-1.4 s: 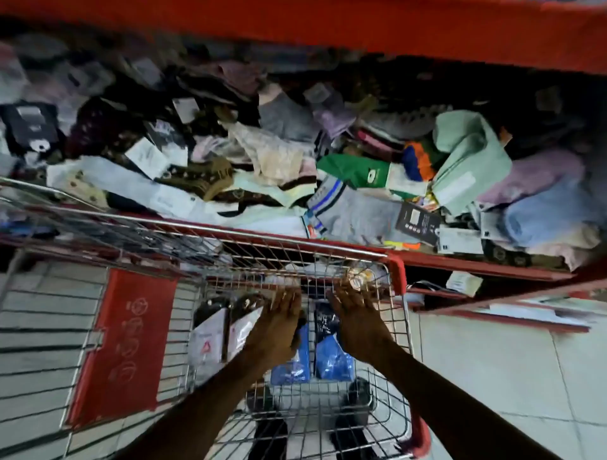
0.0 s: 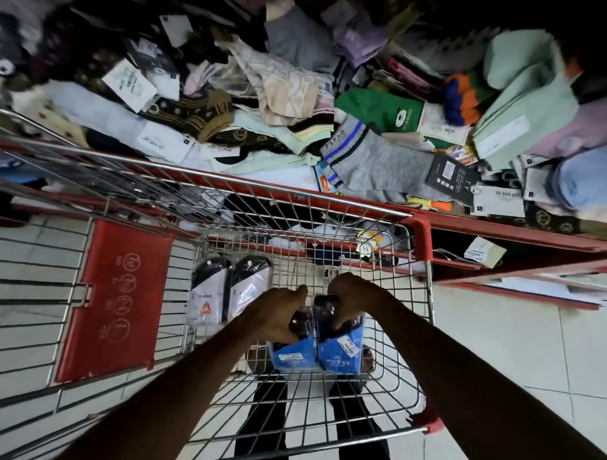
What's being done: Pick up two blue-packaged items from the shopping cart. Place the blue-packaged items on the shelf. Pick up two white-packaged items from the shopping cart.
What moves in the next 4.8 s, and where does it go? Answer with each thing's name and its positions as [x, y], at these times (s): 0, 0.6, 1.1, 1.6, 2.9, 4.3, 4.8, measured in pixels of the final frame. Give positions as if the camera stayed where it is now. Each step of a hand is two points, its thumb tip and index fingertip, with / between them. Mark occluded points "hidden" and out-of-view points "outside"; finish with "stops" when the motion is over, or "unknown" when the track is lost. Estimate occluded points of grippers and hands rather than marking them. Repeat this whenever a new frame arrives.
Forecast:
blue Jockey sock pack: [293, 341] [266, 236] hidden hidden outside hidden hidden
blue Jockey sock pack: [339, 337] [385, 221] hidden outside outside hidden hidden
white Reebok sock pack: [208, 294] [208, 294] hidden hidden hidden [204, 298] [201, 313]
white Reebok sock pack: [249, 288] [249, 288] hidden hidden hidden [254, 296] [248, 309]
left hand: [295, 340]/[301, 297] [259, 248]/[281, 147] unknown
right hand: [333, 330]/[335, 304] [387, 222]/[400, 156] unknown

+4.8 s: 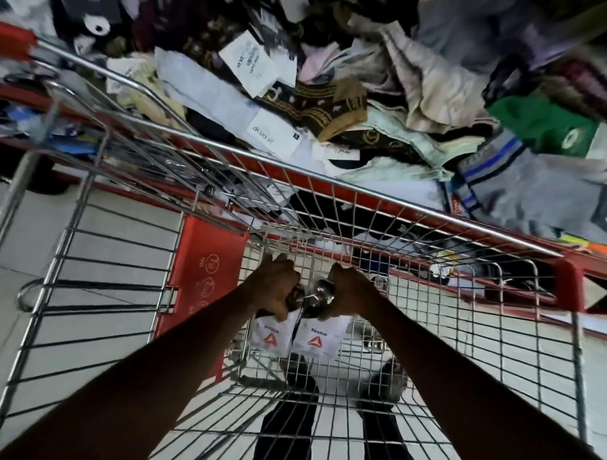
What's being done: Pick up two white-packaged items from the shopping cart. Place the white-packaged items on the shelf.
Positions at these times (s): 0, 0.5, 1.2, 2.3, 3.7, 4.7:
white Reebok sock pack: [274, 324] [327, 293] hidden hidden hidden hidden
white Reebok sock pack: [321, 324] [373, 264] hidden outside outside outside
left hand: [281, 321]/[286, 290] [327, 308]/[323, 257] unknown
right hand: [318, 322]/[331, 281] [411, 298]/[429, 224] unknown

